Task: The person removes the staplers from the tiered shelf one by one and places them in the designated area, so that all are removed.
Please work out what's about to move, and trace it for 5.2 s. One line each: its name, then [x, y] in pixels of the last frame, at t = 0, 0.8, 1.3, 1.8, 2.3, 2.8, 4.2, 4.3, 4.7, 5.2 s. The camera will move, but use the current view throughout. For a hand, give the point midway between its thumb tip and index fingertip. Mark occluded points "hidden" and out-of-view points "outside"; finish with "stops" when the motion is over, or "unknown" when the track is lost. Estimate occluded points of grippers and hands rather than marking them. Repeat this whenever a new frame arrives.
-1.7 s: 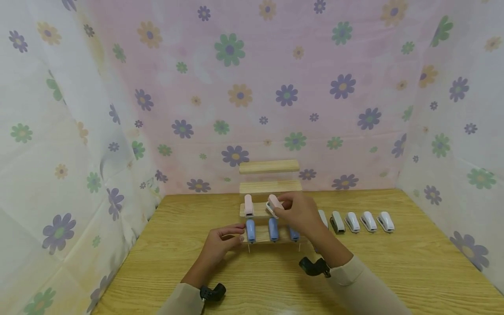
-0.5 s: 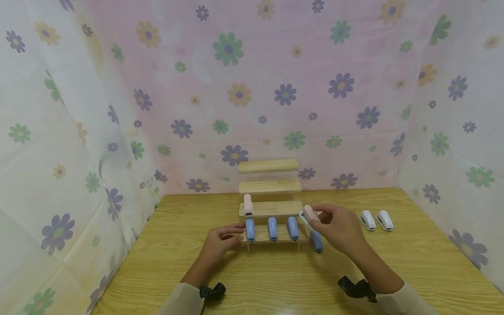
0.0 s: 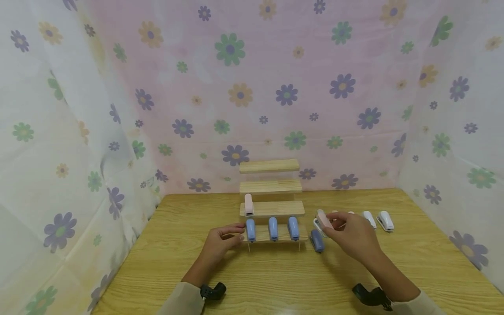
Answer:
pink stapler: [322, 221] [333, 235] [332, 240] stops
right hand: [329, 224] [340, 235] [339, 240] [338, 240] [338, 240] [339, 243] [334, 236] [332, 233] [319, 224] [303, 211]

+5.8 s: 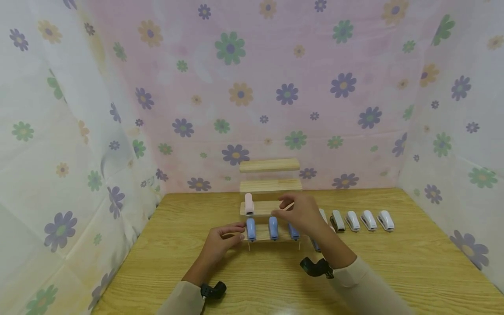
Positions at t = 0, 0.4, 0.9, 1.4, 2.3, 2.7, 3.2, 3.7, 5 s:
pink stapler: [249, 204] [249, 204] [249, 204] [250, 203] [249, 203] [252, 203] [265, 205] [285, 209] [338, 222]
right hand: [279, 206] [265, 204] [255, 201] [250, 202] [253, 202] [255, 203] [269, 206] [291, 209] [344, 225]

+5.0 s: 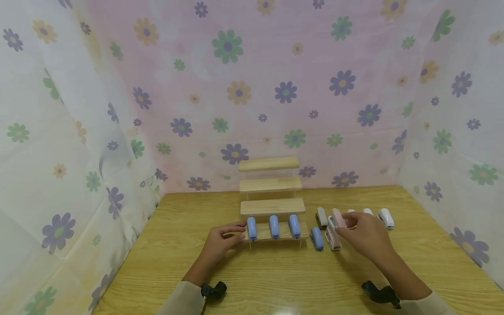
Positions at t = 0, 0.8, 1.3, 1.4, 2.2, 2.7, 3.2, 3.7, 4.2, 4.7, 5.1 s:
pink stapler: [338, 220] [346, 234] [348, 237] stops
right hand: [343, 224] [354, 237] [354, 240] [355, 240] [355, 239] [354, 237] [351, 227] [337, 219] [323, 213] [311, 212] [302, 217]

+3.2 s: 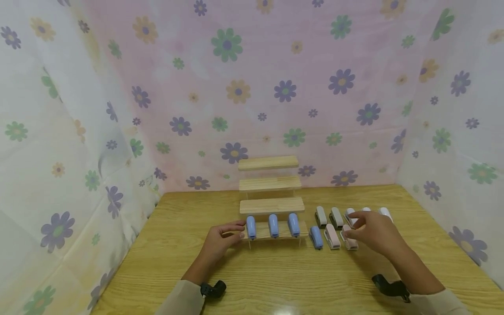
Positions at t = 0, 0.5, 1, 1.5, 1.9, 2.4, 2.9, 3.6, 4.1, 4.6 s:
right hand: [350, 226] [336, 218] [322, 212] [311, 211] [301, 216] [297, 219] stops

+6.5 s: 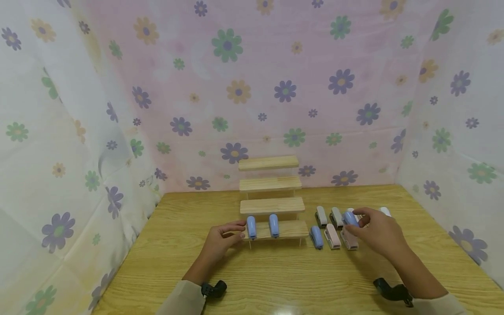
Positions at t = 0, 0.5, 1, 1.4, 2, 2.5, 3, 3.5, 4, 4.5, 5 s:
blue stapler: [350, 220] [360, 223] [363, 231] [364, 233] [363, 234] stops
right hand: [354, 221] [364, 223] [367, 229] [368, 231] [368, 235] [367, 235] [368, 234] [366, 226] [351, 217] [332, 207] [313, 204]

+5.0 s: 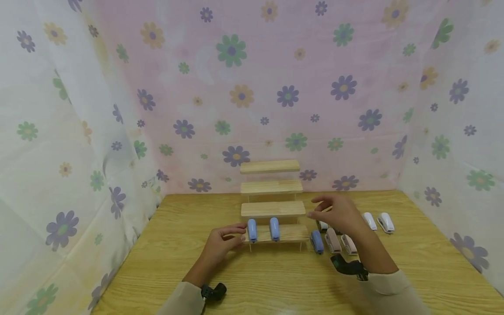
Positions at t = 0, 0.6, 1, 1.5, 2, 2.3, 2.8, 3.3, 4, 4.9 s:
blue stapler: [275, 229] [275, 229] [275, 229] [275, 229] [274, 227] [273, 227] [273, 228] [275, 227] [281, 226] [304, 227]
right hand: [314, 207] [298, 211] [289, 217] [280, 225] [275, 228] [275, 228] [277, 229] [277, 228] [283, 227] [307, 228]

